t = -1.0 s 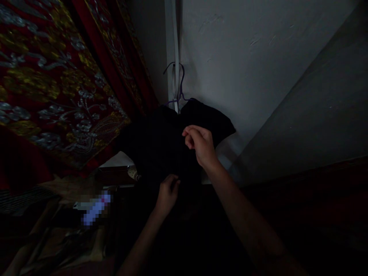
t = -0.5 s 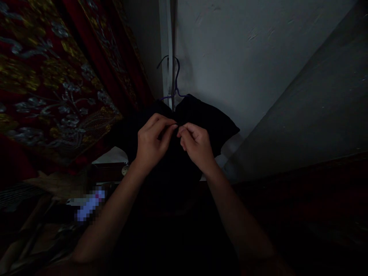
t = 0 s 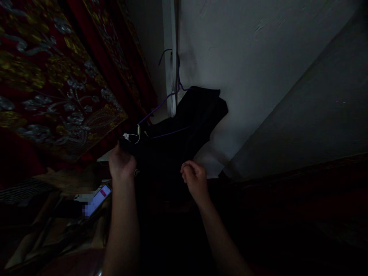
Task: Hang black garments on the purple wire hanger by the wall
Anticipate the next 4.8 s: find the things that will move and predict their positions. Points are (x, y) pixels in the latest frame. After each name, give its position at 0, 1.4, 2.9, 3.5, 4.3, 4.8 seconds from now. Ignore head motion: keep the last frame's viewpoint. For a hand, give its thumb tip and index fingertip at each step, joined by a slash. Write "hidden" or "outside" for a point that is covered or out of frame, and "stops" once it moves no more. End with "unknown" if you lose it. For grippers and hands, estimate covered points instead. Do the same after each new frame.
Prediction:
black short-sleeved dress: (170, 176) (185, 210) (172, 209) (166, 200) (183, 185) (184, 179)
purple wire hanger: (177, 98) (177, 98) (177, 98) (185, 99) (177, 97) (177, 94)
right hand: (184, 167)/(182, 173) (200, 142)/(197, 144) (213, 139)/(207, 137) (201, 137)/(203, 141) (237, 126)/(235, 123) unknown

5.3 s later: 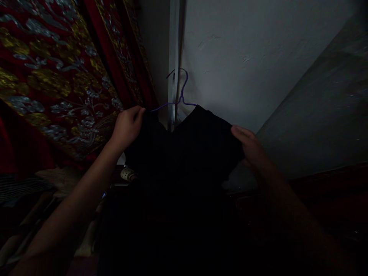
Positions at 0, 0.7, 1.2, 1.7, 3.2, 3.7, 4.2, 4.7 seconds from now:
black short-sleeved dress: (178, 184) (152, 211) (139, 220) (157, 186) (172, 188) stops
purple wire hanger: (181, 106) (135, 149) (107, 161) (152, 97) (171, 109) stops
left hand: (146, 110)/(147, 118) (138, 135)/(150, 132) (112, 158)/(117, 151) (136, 151)/(143, 137) (170, 199)/(167, 191) (170, 199)/(169, 193) (172, 199)/(173, 196) (174, 199)/(174, 196)
right hand: (231, 124)/(220, 129) (175, 215)/(164, 198) (180, 166)/(173, 163) (211, 110)/(207, 117) (169, 197)/(171, 198) (168, 194)/(172, 200) (173, 191)/(176, 198) (178, 187)/(180, 197)

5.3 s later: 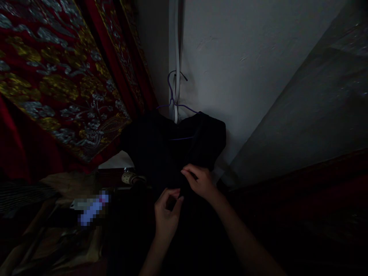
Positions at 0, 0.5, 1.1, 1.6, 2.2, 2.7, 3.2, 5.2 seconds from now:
black short-sleeved dress: (174, 182) (171, 181) (176, 180) (178, 181) (170, 195) (183, 229) (182, 216) (182, 179)
left hand: (181, 196)/(180, 194) (189, 207)/(188, 206) (177, 151)/(179, 144) (173, 120)/(174, 123) (128, 170)/(131, 171) (179, 177)/(182, 179) (167, 201)/(171, 193) (138, 118)/(142, 117)
right hand: (183, 171)/(182, 176) (181, 124)/(182, 129) (188, 123)/(190, 132) (181, 139)/(183, 144) (187, 176)/(188, 184) (177, 197)/(173, 185) (197, 163)/(193, 166) (218, 123)/(219, 129)

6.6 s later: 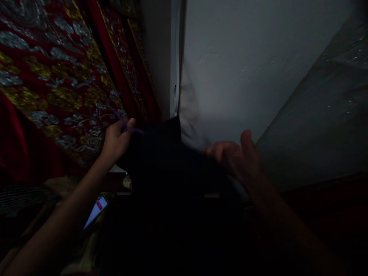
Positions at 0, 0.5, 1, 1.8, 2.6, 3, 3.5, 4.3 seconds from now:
black short-sleeved dress: (175, 199) (159, 240) (166, 187) (163, 187) (184, 193) (180, 192) (176, 192) (177, 193)
purple wire hanger: (129, 132) (136, 181) (197, 113) (179, 121) stops
left hand: (135, 121)/(134, 131) (168, 144)/(181, 177) (125, 152)/(146, 154) (152, 209)/(154, 206) (181, 215)/(185, 212) (175, 215)/(177, 212) (174, 211)/(177, 210) (176, 214)/(181, 209)

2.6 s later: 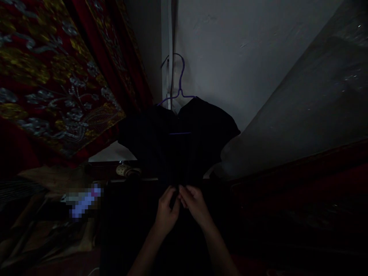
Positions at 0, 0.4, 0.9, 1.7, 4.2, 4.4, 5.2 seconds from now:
black short-sleeved dress: (178, 176) (175, 176) (171, 176) (172, 177) (161, 193) (161, 205) (174, 209)
left hand: (176, 197)/(180, 193) (170, 197)/(172, 194) (170, 193)/(172, 192) (172, 196)/(177, 191) unknown
right hand: (178, 185)/(179, 199) (171, 191)/(170, 203) (171, 181)/(175, 189) (172, 193)/(176, 197) (177, 178)/(179, 186) (172, 185)/(174, 183) unknown

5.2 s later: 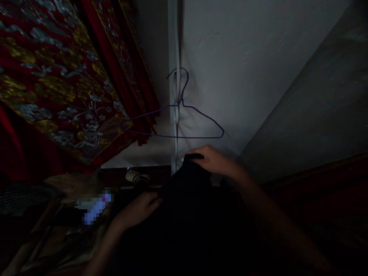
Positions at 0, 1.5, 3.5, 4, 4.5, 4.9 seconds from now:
black short-sleeved dress: (184, 219) (179, 200) (194, 181) (171, 216) (158, 224) (170, 180)
purple wire hanger: (179, 111) (191, 111) (188, 105) (153, 147) (159, 117) (161, 104)
left hand: (163, 199)/(165, 205) (157, 133)/(160, 132) (147, 121)/(148, 120) (140, 123)/(157, 118) unknown

